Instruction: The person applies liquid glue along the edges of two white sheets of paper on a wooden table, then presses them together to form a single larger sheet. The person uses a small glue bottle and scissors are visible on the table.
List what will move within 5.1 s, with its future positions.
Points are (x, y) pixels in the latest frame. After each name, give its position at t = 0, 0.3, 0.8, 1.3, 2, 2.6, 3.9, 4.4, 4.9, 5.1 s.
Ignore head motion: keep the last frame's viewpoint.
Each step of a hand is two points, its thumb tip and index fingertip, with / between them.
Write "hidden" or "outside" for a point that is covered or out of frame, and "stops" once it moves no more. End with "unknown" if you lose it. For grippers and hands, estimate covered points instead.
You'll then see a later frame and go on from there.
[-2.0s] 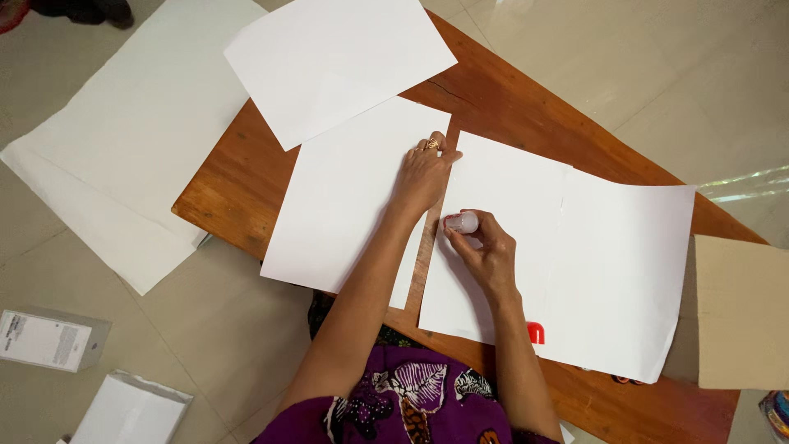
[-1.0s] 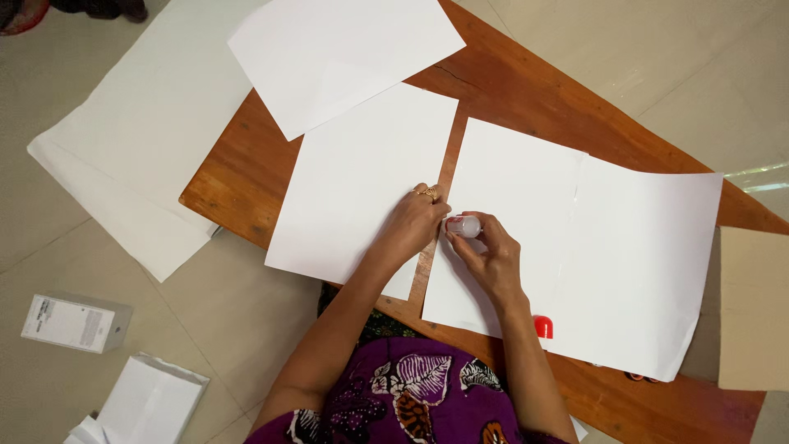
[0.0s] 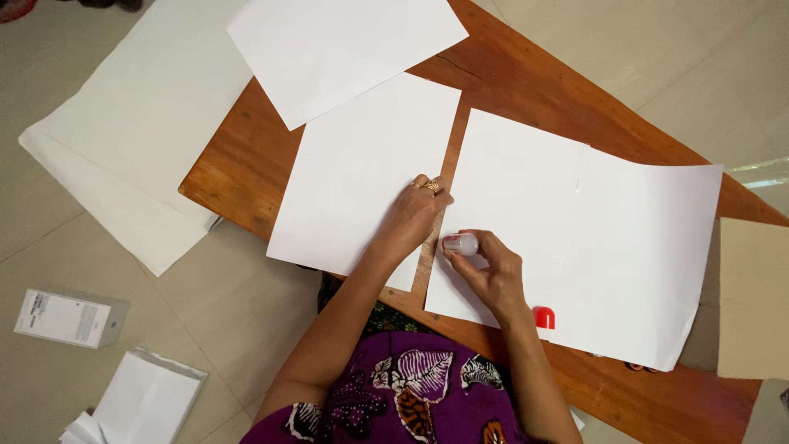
small glue bottle with red label: (461, 244) (459, 250) (459, 258) (457, 271) (446, 299) (471, 263) (464, 279) (553, 225) (565, 214) (570, 210)
left hand: (424, 208)/(447, 201) (426, 207)/(447, 199) (424, 209)/(447, 199) (426, 207)/(447, 198) (426, 203)/(447, 196) (425, 204)/(446, 198) (453, 214)/(463, 207) (561, 193)/(545, 199) (590, 204)/(578, 196) (570, 208)/(565, 199)
right hand: (450, 254)/(462, 236) (447, 259)/(459, 242) (448, 268)/(459, 253) (446, 281)/(454, 264) (435, 311)/(443, 291) (458, 275)/(468, 258) (455, 289)/(465, 260) (526, 226)/(547, 206) (543, 220)/(560, 204) (571, 240)/(587, 220)

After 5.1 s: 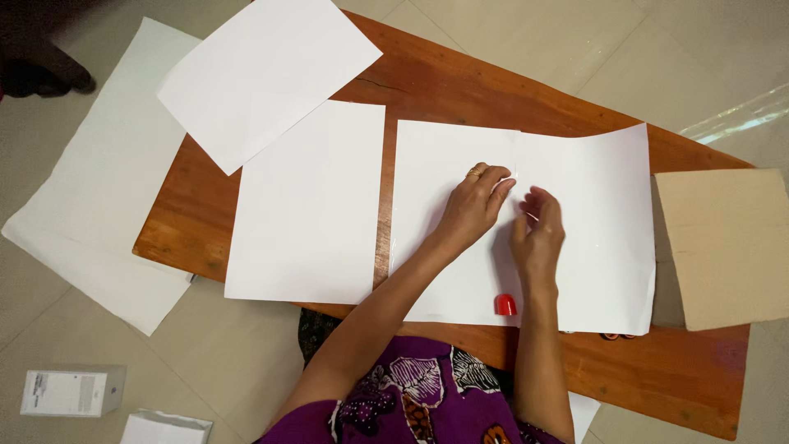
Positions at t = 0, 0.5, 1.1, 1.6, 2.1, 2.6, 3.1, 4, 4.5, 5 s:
small glue bottle with red label: (503, 185) (487, 189) stops
white sheet of paper: (309, 199) (309, 199) (309, 199) (297, 211) (293, 212) (304, 220) (315, 219) stops
left hand: (509, 182)/(506, 175) (435, 179)/(441, 173) (377, 151)/(377, 122) (363, 129)/(367, 96) (373, 114)/(373, 110) (376, 130)/(388, 123) (378, 123)/(386, 123) (376, 126)/(388, 126) stops
right hand: (524, 213)/(534, 191) (444, 187)/(441, 181) (380, 120)/(389, 98) (376, 114)/(374, 106) (368, 199)/(375, 186) (373, 262)/(370, 258) (379, 260)/(373, 259) (376, 259)/(369, 256) stops

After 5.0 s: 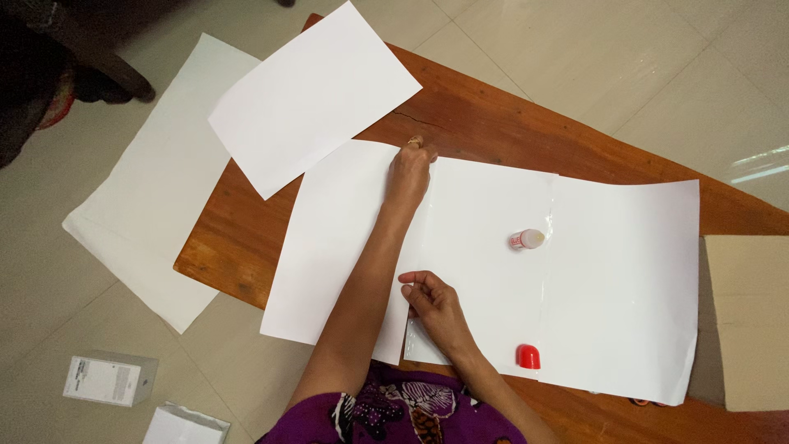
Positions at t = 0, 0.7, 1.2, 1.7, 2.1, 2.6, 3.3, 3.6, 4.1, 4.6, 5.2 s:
white sheet of paper: (349, 243) (349, 242) (349, 236) (354, 236) (353, 234) (353, 234) (354, 233) (356, 228) stops
left hand: (417, 158)/(427, 158) (418, 157)/(421, 169) (421, 188)/(431, 157) (420, 209)/(431, 154) (417, 210)/(431, 154) (417, 212)/(431, 153) (414, 199)/(423, 170) (417, 209)/(424, 213) (408, 219)/(418, 203) (402, 212)/(417, 200) (404, 209)/(417, 203)
right hand: (405, 286)/(399, 283) (403, 290)/(397, 284) (392, 323)/(388, 321) (400, 324)/(395, 323) (397, 322)/(394, 323) (400, 323)/(397, 324) (401, 322)/(399, 322) (404, 316)/(396, 319) (429, 309)/(420, 300) (401, 348)/(397, 322) (400, 338)/(394, 320)

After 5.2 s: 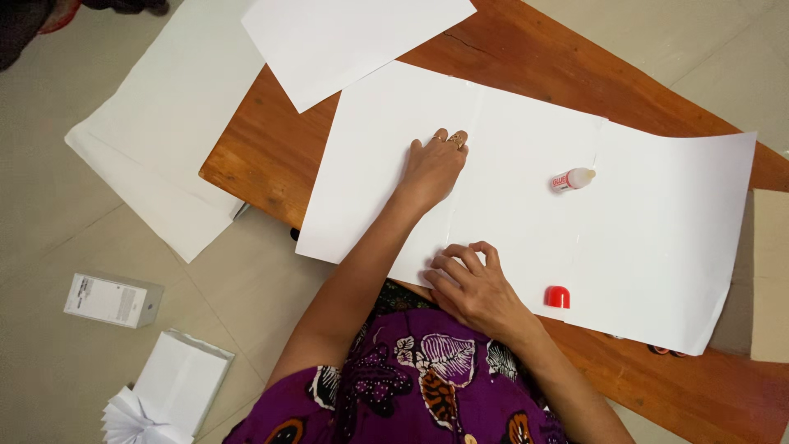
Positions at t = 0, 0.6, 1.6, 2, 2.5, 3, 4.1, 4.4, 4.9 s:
left hand: (442, 162)/(455, 158) (443, 161)/(449, 168) (455, 187)/(454, 162) (454, 185)/(453, 163) (454, 182)/(455, 161) (448, 209)/(458, 154) (455, 208)/(462, 156) (466, 179)/(463, 161) (474, 147)/(470, 137)
right hand: (430, 292)/(426, 272) (439, 277)/(436, 272) (436, 282)/(435, 278) (437, 284)/(435, 279) (441, 292)/(433, 280) (446, 282)/(435, 262) (460, 252)/(450, 234) (458, 248)/(453, 237) (462, 254)/(452, 241)

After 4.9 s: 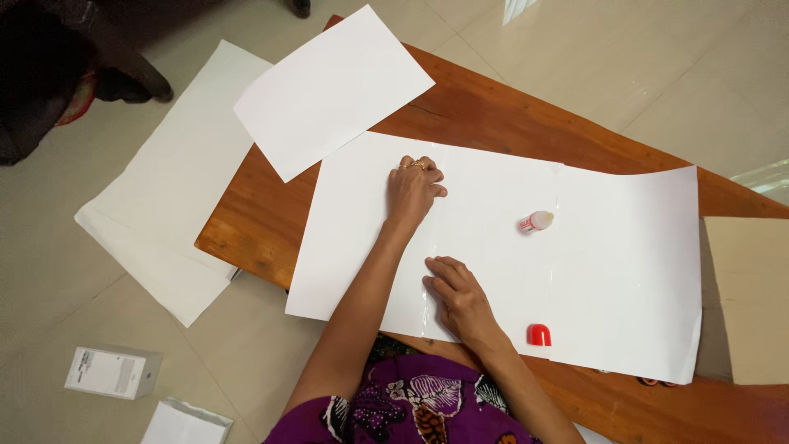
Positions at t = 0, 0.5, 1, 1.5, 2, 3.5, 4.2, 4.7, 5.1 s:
left hand: (442, 190)/(438, 182) (445, 168)/(432, 168) (438, 139)/(432, 146) (442, 211)/(442, 204) (437, 207)/(440, 201) (435, 204)/(439, 205) (421, 202)/(439, 200) stops
right hand: (438, 289)/(427, 278) (442, 293)/(427, 282) (440, 293)/(428, 280) (447, 290)/(429, 274) (433, 331)/(417, 317) (436, 322)/(420, 311) (463, 237)/(439, 213) (444, 240)/(430, 222) (446, 269)/(428, 244)

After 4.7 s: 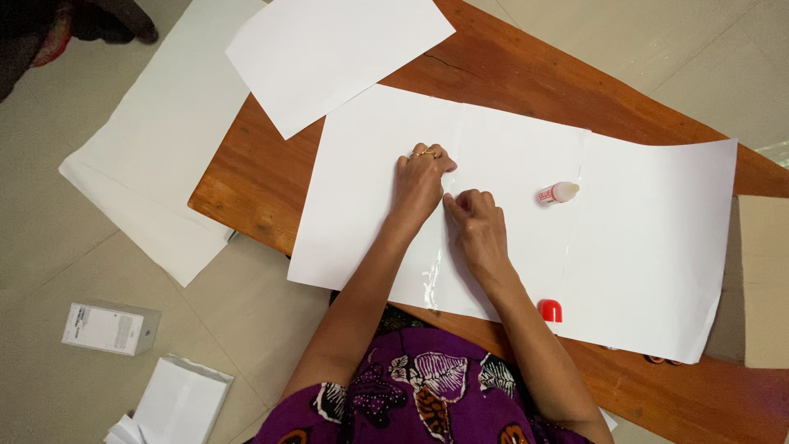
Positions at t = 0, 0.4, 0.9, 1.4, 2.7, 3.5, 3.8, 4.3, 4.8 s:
right hand: (457, 213)/(443, 193) (458, 244)/(440, 217) (455, 276)/(435, 250) (437, 307)/(424, 285) (478, 169)/(458, 149) (477, 150)/(462, 132) (480, 139)/(464, 121) (473, 124)/(465, 107) (478, 146)/(467, 103)

